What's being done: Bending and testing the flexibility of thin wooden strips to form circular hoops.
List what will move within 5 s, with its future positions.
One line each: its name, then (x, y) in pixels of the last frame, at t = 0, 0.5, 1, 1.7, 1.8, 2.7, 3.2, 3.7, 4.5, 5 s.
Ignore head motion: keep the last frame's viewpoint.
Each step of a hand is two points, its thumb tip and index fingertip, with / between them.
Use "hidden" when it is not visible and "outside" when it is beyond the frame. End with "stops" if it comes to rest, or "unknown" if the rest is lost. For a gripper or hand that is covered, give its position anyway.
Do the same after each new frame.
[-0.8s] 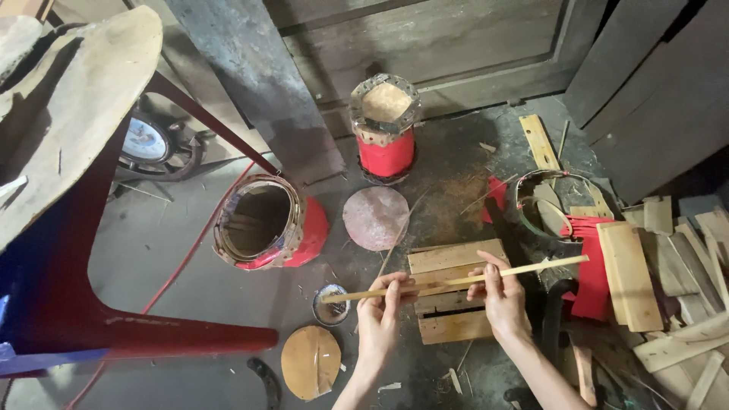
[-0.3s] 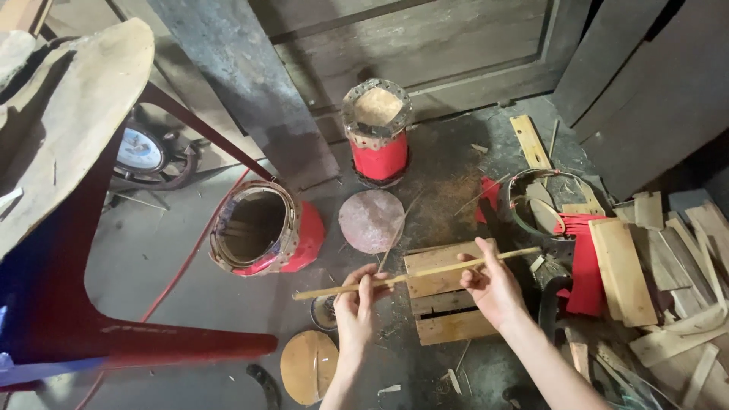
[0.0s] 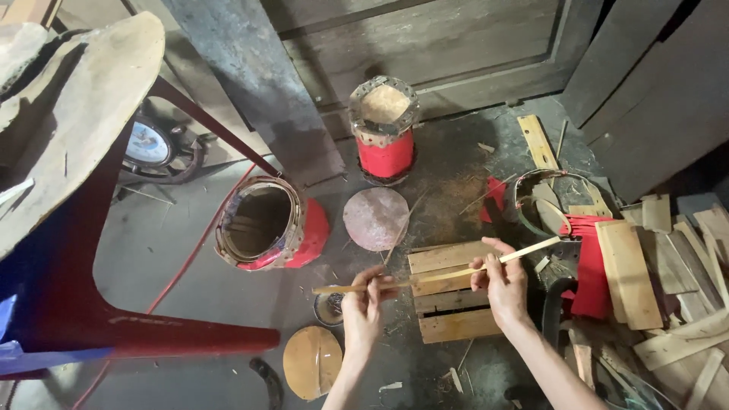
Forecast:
thin bamboo strip: (439, 277) (425, 274) (401, 275) (376, 280) (374, 280) (379, 274) (374, 278) (360, 305) (478, 270) (473, 266)
left hand: (375, 281)/(385, 273) (382, 271)/(379, 259) (390, 277)/(398, 270) (390, 276)/(403, 285) (393, 277)/(406, 290) (365, 273)/(388, 273) (358, 311)/(347, 287) (318, 337)/(326, 333) (400, 335)/(414, 326) (387, 306)/(397, 300)
right hand: (490, 256)/(484, 241) (487, 263)/(486, 259) (482, 261)/(473, 255) (467, 271)/(458, 265) (466, 271)/(457, 267) (477, 274)/(470, 270) (476, 285)/(467, 274) (502, 296)/(492, 282) (497, 261)/(477, 242) (483, 251)/(455, 227)

